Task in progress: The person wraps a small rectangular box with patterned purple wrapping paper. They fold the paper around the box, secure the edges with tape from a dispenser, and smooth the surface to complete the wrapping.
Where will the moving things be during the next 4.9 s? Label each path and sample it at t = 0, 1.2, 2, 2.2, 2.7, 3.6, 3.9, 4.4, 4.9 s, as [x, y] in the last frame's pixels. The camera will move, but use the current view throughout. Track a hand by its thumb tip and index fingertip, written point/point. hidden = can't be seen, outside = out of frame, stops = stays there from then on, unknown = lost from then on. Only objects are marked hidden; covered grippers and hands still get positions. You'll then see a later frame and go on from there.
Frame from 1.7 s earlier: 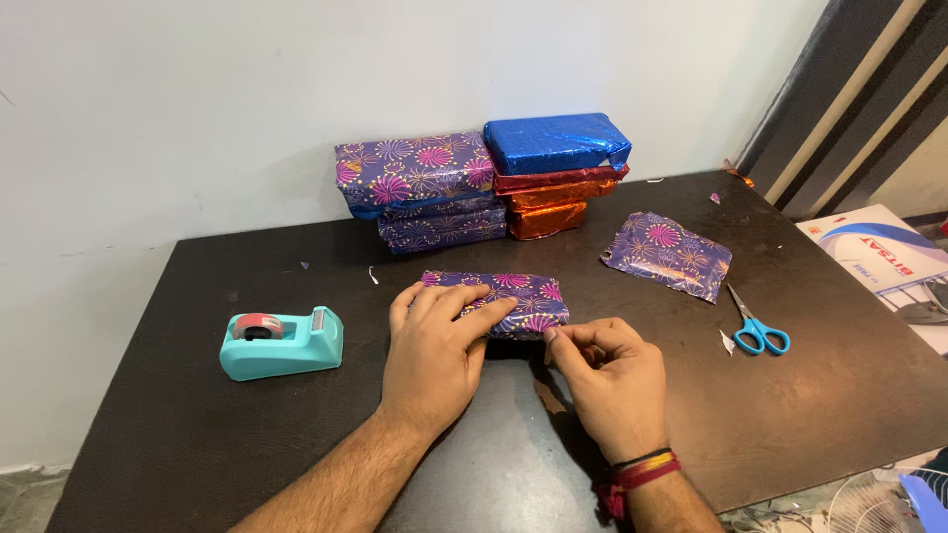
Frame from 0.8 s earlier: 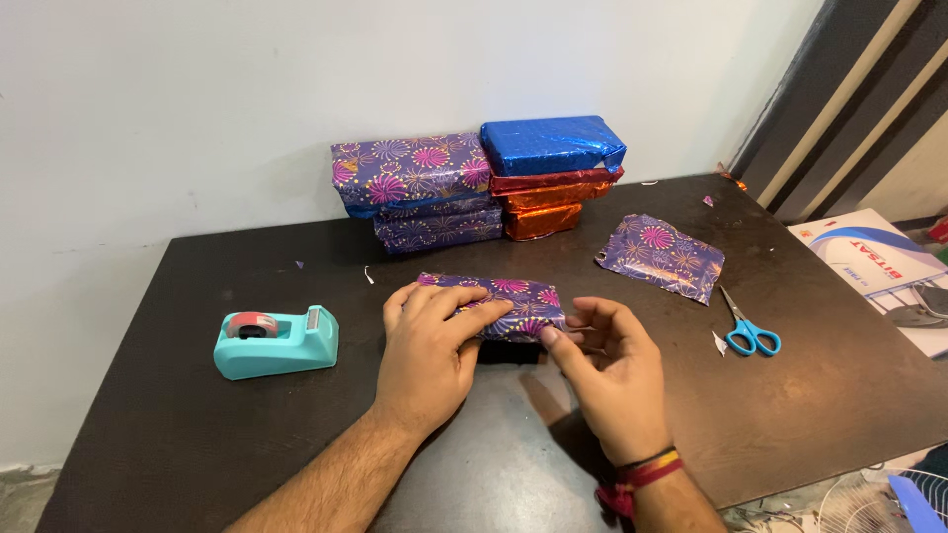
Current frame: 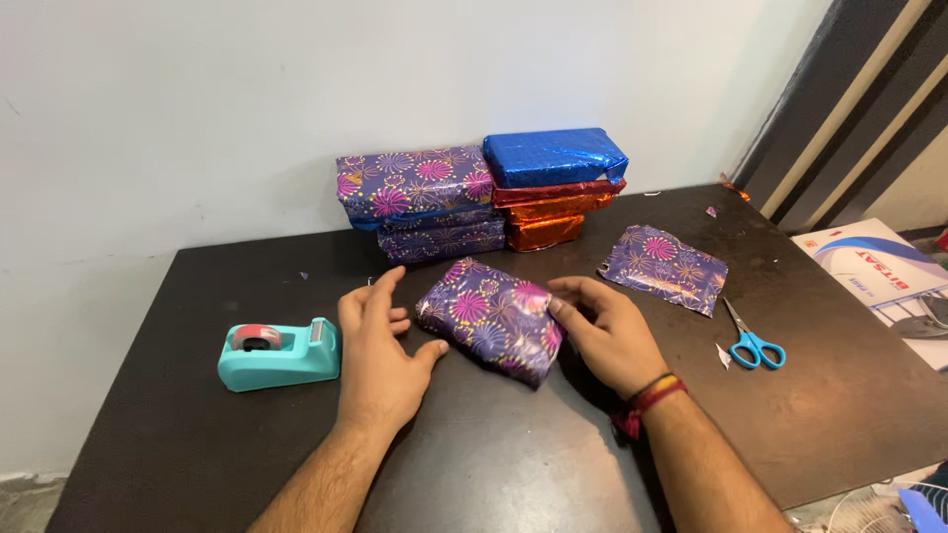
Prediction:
small box wrapped in purple firework paper: [492, 320] [487, 331] [488, 304] [489, 305] [489, 307] [459, 299] stops
strip of clear tape: hidden hidden hidden hidden hidden hidden [298, 314] [340, 328] [431, 304]
left hand: [447, 346]/[405, 268] [486, 386]/[480, 329] [412, 329]/[444, 302] [428, 329]/[445, 299] [424, 331]/[443, 293] [259, 303]/[267, 267] [264, 308]/[271, 272] [301, 318]/[298, 303] [295, 311]/[291, 308]
right hand: [551, 305]/[549, 288] [562, 348]/[548, 289] [529, 351]/[522, 327] [526, 357]/[524, 328] [525, 350]/[524, 330] [299, 322]/[306, 320] [304, 318]/[321, 320] [344, 325]/[355, 337] [433, 298]/[436, 300]

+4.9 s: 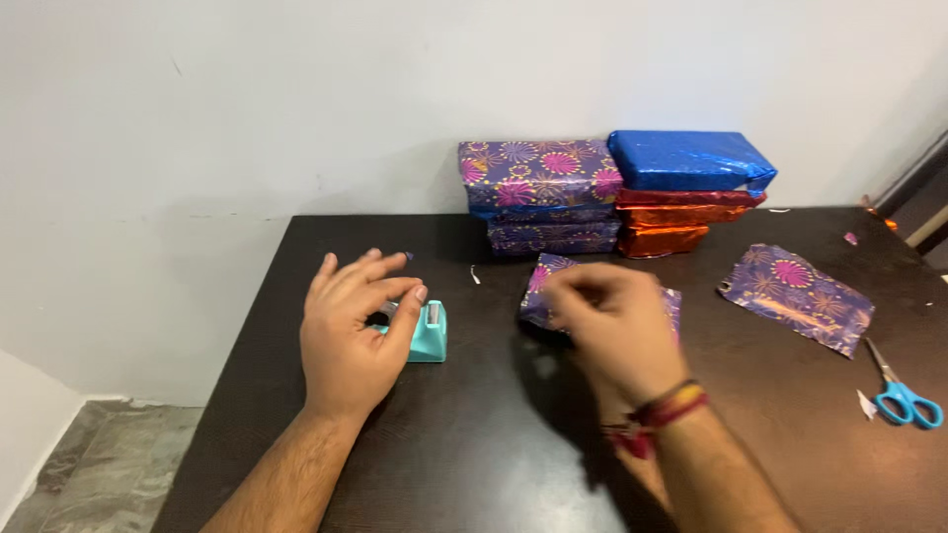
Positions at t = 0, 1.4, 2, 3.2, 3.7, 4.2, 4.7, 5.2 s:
small box wrapped in purple firework paper: [600, 303] [643, 299] [640, 294] [637, 294] [608, 304] stops
strip of clear tape: [547, 296] [653, 315] [614, 320] hidden hidden hidden hidden hidden
left hand: [425, 289]/[421, 285] [586, 327]/[606, 298] [585, 327]/[606, 296] [576, 312]/[581, 276] [526, 313]/[541, 278] [408, 279]/[426, 261] [377, 278]/[394, 272] [397, 287]/[394, 280]
right hand: [552, 290]/[551, 293] [679, 318]/[667, 315] [628, 314]/[619, 333] [605, 335]/[621, 269] [659, 361]/[665, 300] [526, 329]/[528, 322] [414, 290]/[411, 291] [441, 290]/[446, 303]

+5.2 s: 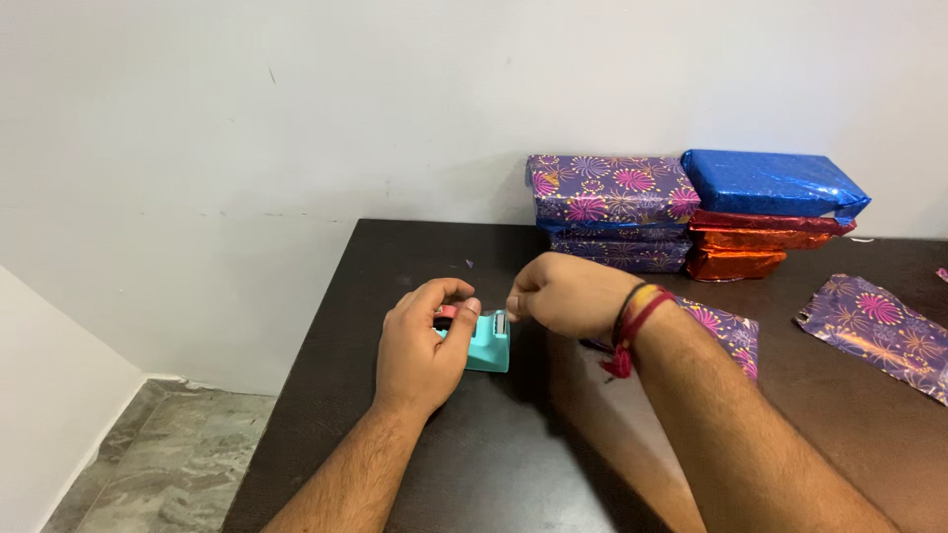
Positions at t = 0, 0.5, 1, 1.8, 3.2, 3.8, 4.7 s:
small box wrapped in purple firework paper: [699, 332] [699, 332] [699, 332] [712, 313] [682, 294] [686, 286] [687, 306]
strip of clear tape: [501, 308] [517, 321] [701, 294] [766, 338] [724, 346] [726, 346] hidden
left hand: [474, 302]/[470, 294] [492, 312]/[476, 300] [522, 298]/[516, 276] [679, 325]/[618, 244] [711, 326]/[617, 255] [713, 322]/[621, 252] [682, 308]/[614, 276]
right hand: [514, 307]/[516, 320] [521, 322]/[521, 330] [727, 291]/[711, 295] [812, 332]/[779, 331] [764, 342]/[741, 339] [764, 334]/[793, 340] [768, 361]/[826, 303]

